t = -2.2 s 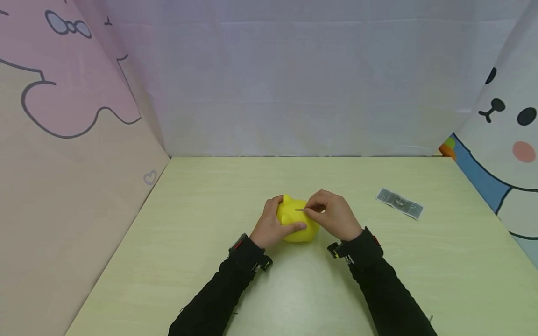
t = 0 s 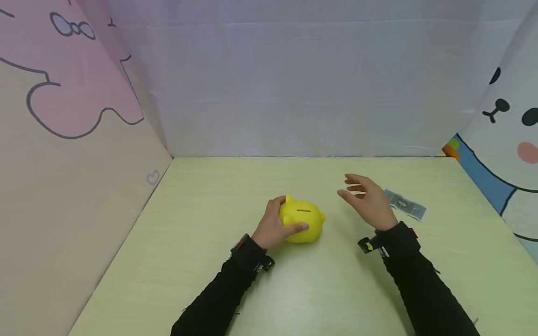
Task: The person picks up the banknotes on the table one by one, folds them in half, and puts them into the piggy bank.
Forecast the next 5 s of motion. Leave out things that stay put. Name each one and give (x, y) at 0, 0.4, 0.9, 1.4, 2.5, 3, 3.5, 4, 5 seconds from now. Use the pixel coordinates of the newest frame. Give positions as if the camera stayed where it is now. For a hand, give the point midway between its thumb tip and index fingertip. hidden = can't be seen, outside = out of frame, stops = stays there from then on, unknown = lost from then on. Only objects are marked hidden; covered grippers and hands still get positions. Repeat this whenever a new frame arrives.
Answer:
gray-green banknote: (403, 204) (403, 204) (403, 204) (401, 205) (402, 204) (403, 205) (402, 207) (401, 205) (373, 197)
right hand: (341, 184) (372, 182) (396, 186) (406, 193) (410, 204) (414, 205) (415, 203) (414, 199) (386, 188)

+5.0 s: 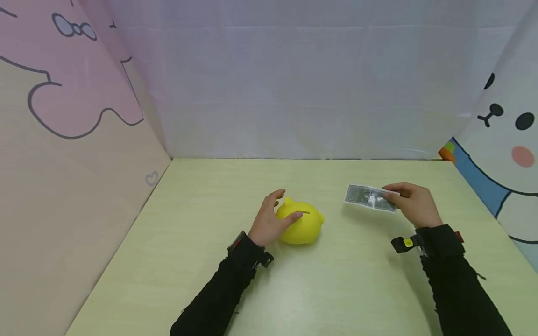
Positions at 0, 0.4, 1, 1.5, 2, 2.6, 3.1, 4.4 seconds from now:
gray-green banknote: (371, 198) (355, 197) (331, 199) (316, 201) (308, 199) (301, 195) stops
left hand: (291, 201) (290, 194) (295, 189) (298, 200) (289, 201) (283, 197) (281, 196) (281, 189)
right hand: (384, 190) (368, 189) (343, 190) (326, 192) (319, 190) (321, 193) stops

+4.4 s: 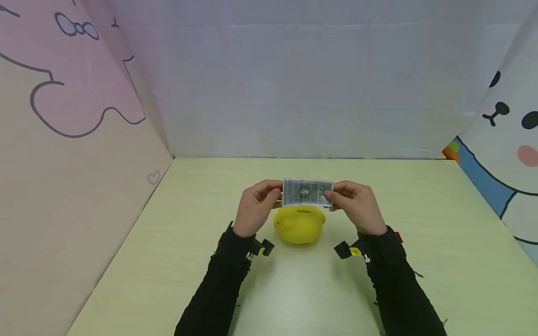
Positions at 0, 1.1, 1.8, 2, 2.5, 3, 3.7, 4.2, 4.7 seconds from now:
left hand: (283, 188) (299, 195) (303, 201) (302, 201) (300, 200) stops
right hand: (326, 195) (319, 197) (315, 197) (315, 196) (318, 193) (311, 203) stops

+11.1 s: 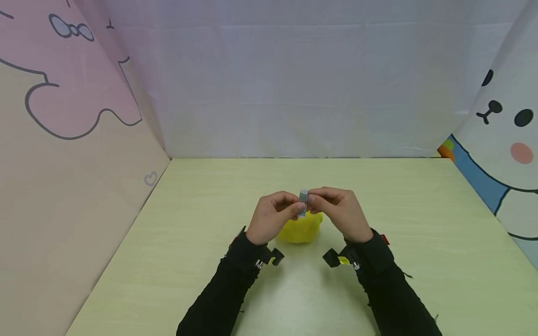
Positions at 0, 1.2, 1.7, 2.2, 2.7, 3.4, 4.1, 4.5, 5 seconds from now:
gray-green banknote: (303, 203) (311, 204) (311, 203) (310, 201) (312, 197) (313, 195) (308, 202) stops
left hand: (303, 206) (309, 213) (308, 214) (306, 211) (300, 203) (289, 200) (293, 212) stops

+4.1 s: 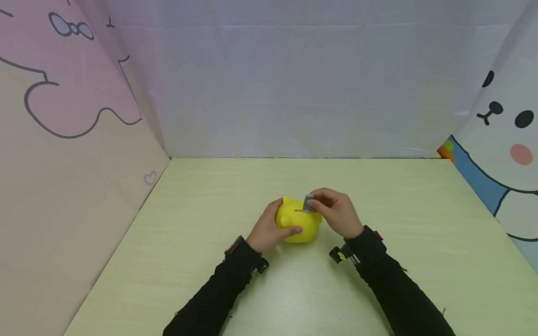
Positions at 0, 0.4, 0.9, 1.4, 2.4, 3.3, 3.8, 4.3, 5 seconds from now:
gray-green banknote: (308, 203) (307, 204) (306, 204) (303, 206) (302, 208) (302, 210) (301, 211) hidden hidden
right hand: (307, 202) (305, 203) (304, 204) (302, 206) (303, 207) (302, 212) stops

